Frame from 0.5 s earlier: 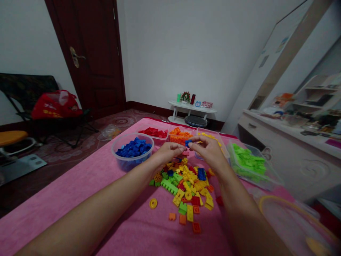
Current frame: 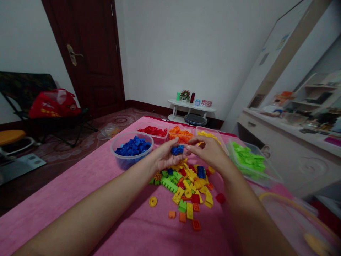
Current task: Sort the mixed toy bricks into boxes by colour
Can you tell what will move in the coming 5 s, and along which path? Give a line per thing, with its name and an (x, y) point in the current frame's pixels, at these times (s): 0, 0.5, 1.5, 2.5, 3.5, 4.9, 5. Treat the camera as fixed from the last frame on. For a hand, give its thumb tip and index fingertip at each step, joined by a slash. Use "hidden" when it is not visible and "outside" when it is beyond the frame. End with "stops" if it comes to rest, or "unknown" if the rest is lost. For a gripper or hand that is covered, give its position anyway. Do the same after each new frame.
handful of blue bricks: (177, 150) (178, 150) (178, 151) hidden hidden hidden (158, 132)
left hand: (181, 139)/(188, 147) (179, 155)/(180, 153) (179, 141)/(186, 147) (162, 151)/(169, 147) (164, 158)/(167, 157) unknown
right hand: (188, 148)/(189, 146) (193, 154)/(189, 151) (186, 139)/(184, 135) (175, 161)/(168, 156) (175, 161)/(168, 156) (183, 136)/(180, 137) (185, 135)/(182, 138)

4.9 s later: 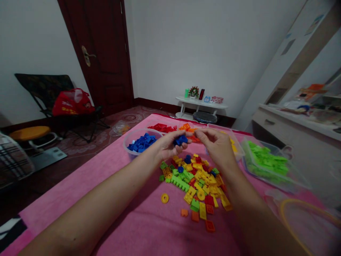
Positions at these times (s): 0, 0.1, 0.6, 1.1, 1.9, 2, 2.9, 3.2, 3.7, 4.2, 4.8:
few blue bricks: (188, 159) (188, 159) (188, 159) (190, 159) (175, 137) (164, 128) hidden hidden hidden hidden hidden
handful of red bricks: hidden hidden hidden hidden hidden hidden hidden hidden (206, 164) (214, 154) (183, 154)
right hand: (197, 133)/(193, 134) (199, 132)/(195, 135) (190, 157)/(183, 149) (192, 163)/(187, 160) (200, 135)/(197, 134) (207, 133)/(204, 133) (209, 164)/(209, 164) (206, 170)/(209, 166) (209, 172)/(205, 167) (214, 161)/(210, 159) (199, 143)/(197, 142)

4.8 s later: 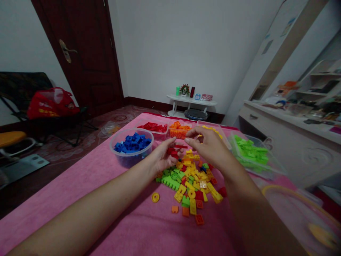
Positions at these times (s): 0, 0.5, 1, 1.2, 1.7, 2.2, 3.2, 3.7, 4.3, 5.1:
handful of red bricks: (173, 152) (170, 148) (171, 148) (171, 148) (170, 148) (170, 149) (157, 115) hidden hidden hidden
handful of green bricks: hidden hidden hidden hidden hidden (168, 183) (168, 183) (167, 181) (187, 158) (193, 149)
left hand: (177, 138)/(180, 144) (176, 140)/(177, 140) (177, 142)/(177, 141) (178, 141)/(178, 142) (178, 142)/(178, 142) (178, 143)/(178, 144) (161, 109)/(162, 110) (192, 125)/(192, 126) (173, 158)/(175, 159) (181, 156)/(184, 151)
right hand: (187, 140)/(185, 139) (199, 162)/(195, 159) (189, 163)/(189, 165) (193, 155)/(188, 155) (187, 163)/(188, 158) (191, 161)/(190, 157) (201, 127)/(201, 129) (175, 188)/(171, 173) (190, 162)/(194, 162) (196, 153)/(194, 151)

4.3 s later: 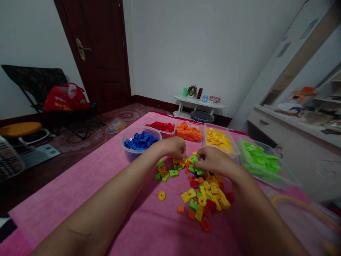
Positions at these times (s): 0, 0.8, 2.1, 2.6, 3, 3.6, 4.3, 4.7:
handful of green bricks: (194, 160) (201, 151) (204, 161) (201, 160) (207, 149) hidden hidden hidden
small green brick: hidden hidden hidden hidden (194, 154) (198, 134) (204, 143) (238, 131)
left hand: (180, 159)/(183, 160) (189, 157)/(192, 152) (198, 186)/(199, 171) (196, 188)/(202, 180) (197, 162)/(197, 158) (206, 138)/(203, 139) (209, 139)/(205, 148) (209, 143)/(209, 147)
right hand: (197, 163)/(201, 165) (205, 156)/(202, 153) (204, 171)/(198, 162) (200, 167)/(195, 160) (205, 153)/(201, 149) unknown

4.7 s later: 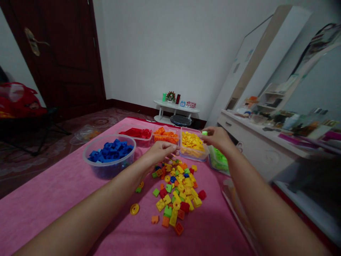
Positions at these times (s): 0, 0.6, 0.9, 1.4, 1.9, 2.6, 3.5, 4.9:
left hand: (179, 147)/(181, 151) (177, 151)/(178, 154) (171, 149)/(173, 150) (155, 176)/(159, 171) (154, 173)/(160, 167) unknown
right hand: (200, 137)/(201, 134) (219, 133)/(220, 130) (189, 136)/(187, 134) (178, 160)/(175, 157) (180, 158)/(179, 160) (173, 159)/(168, 155) (171, 153)/(171, 153) (255, 126)/(237, 127)

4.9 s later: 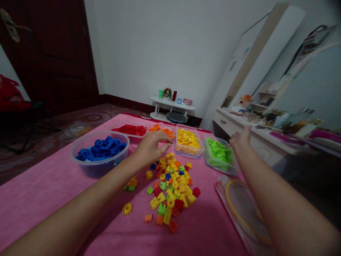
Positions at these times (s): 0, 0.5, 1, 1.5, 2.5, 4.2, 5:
handful of green bricks: hidden hidden hidden hidden (173, 167) (178, 153) (230, 141)
left hand: (169, 144)/(173, 144) (166, 153)/(169, 153) (157, 148)/(158, 149) (151, 155)/(155, 155) (133, 175)/(136, 173) (180, 149)/(186, 147) (185, 154)/(187, 144)
right hand: (249, 123)/(232, 125) (186, 141)/(185, 142) (182, 161)/(180, 160) (175, 169)/(172, 166) (172, 170)/(171, 167) unknown

